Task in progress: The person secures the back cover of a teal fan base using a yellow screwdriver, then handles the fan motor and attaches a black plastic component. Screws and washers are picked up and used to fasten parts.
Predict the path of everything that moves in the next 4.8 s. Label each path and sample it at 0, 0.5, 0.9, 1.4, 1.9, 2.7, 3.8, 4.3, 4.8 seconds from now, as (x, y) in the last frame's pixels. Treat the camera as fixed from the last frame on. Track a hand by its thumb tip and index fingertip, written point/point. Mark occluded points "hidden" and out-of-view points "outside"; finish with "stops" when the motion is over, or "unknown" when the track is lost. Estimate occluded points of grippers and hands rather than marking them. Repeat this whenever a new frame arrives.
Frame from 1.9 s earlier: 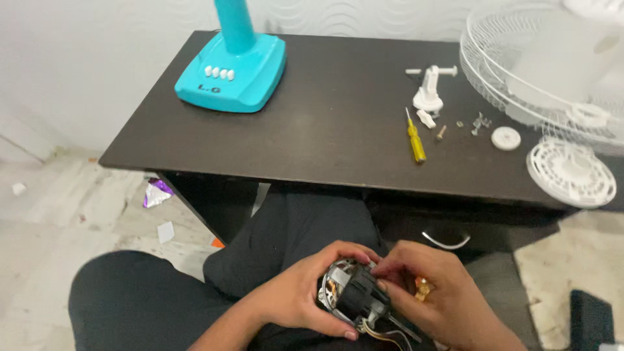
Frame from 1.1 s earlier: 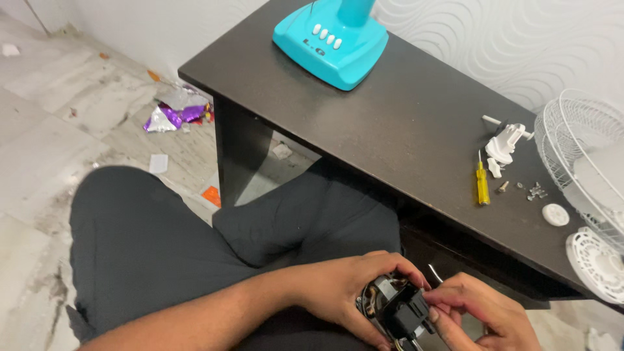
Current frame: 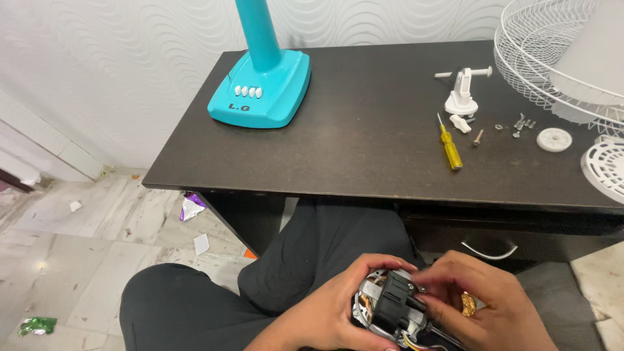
yellow screwdriver: (449, 147) (449, 147) (449, 147) (449, 147) (449, 147) (449, 147) (481, 253) (472, 278) (472, 278)
left hand: outside/(403, 263) (397, 323)/(402, 258) (390, 322)/(397, 258) outside/(409, 263) (397, 349)/(403, 261) (394, 339)/(396, 264) (402, 339)/(408, 280) (398, 316)/(407, 281) (398, 316)/(407, 282)
right hand: (425, 305)/(420, 281) (424, 301)/(422, 286) (422, 288)/(436, 291) (435, 278)/(436, 269) (436, 279)/(438, 270) (418, 275)/(424, 265) (511, 265)/(510, 229) (497, 285)/(478, 237) (503, 279)/(473, 237)

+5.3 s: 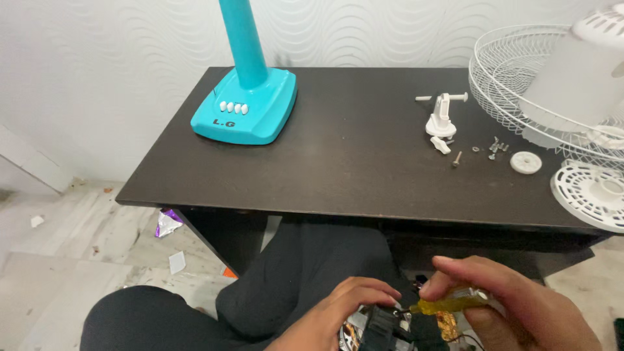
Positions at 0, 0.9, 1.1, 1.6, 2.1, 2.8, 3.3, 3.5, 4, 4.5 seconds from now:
fan motor with black plastic cover: (375, 330) (364, 317) (354, 322) (361, 347) (356, 339) (348, 331) (339, 323) (343, 316) outside outside
yellow screwdriver: (447, 304) (418, 294) (433, 301) (421, 324) (392, 326) (379, 318) (372, 314) (386, 329) (380, 325) (381, 325)
left hand: (380, 346)/(391, 297) outside/(378, 284) outside/(377, 287) outside/(376, 309) (363, 340)/(378, 304) (368, 340)/(385, 305) (361, 333)/(378, 331) (367, 324)/(380, 315) (373, 338)/(374, 324) (368, 332)/(371, 324)
right hand: (463, 299)/(438, 254) (419, 320)/(414, 283) (425, 326)/(415, 278) outside/(422, 277) (393, 341)/(389, 295) (381, 337)/(360, 295) (377, 333)/(363, 288) (378, 338)/(374, 304) (389, 344)/(363, 307) (386, 331)/(367, 297)

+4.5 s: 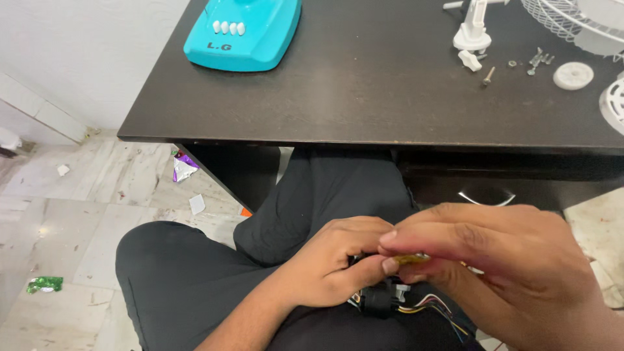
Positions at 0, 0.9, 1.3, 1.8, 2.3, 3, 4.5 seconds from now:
fan motor with black plastic cover: (376, 295) (380, 280) (382, 283) (379, 283) (381, 283) (383, 295) (392, 291)
yellow screwdriver: (409, 259) (423, 255) (426, 245) (421, 263) (442, 255) (420, 264) (430, 241)
left hand: (394, 268)/(397, 261) (394, 331)/(413, 252) (393, 335)/(416, 255) (393, 320)/(405, 243) (401, 302)/(411, 248) (386, 328)/(406, 253) (412, 331)/(420, 245)
right hand: (415, 267)/(392, 231) (430, 271)/(406, 218) (427, 264)/(419, 218) (408, 278)/(413, 235) (424, 274)/(430, 241) (433, 264)/(405, 260) (410, 258)/(422, 229)

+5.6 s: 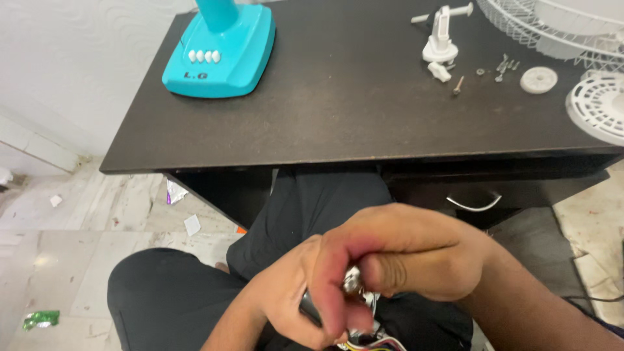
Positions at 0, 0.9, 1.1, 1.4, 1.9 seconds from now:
fan motor with black plastic cover: (346, 314) (337, 300) (339, 293) (341, 294) (339, 288)
yellow screwdriver: (352, 281) (328, 243) (336, 229) (348, 228) (345, 229)
left hand: (342, 338)/(368, 289) (337, 329)/(347, 291) (336, 325)/(350, 271) (341, 324)/(348, 271) (345, 314)/(337, 268)
right hand: (366, 275)/(347, 321) (331, 242)/(317, 260) (337, 230)/(318, 248) (349, 225)/(330, 244) (354, 231)/(329, 237)

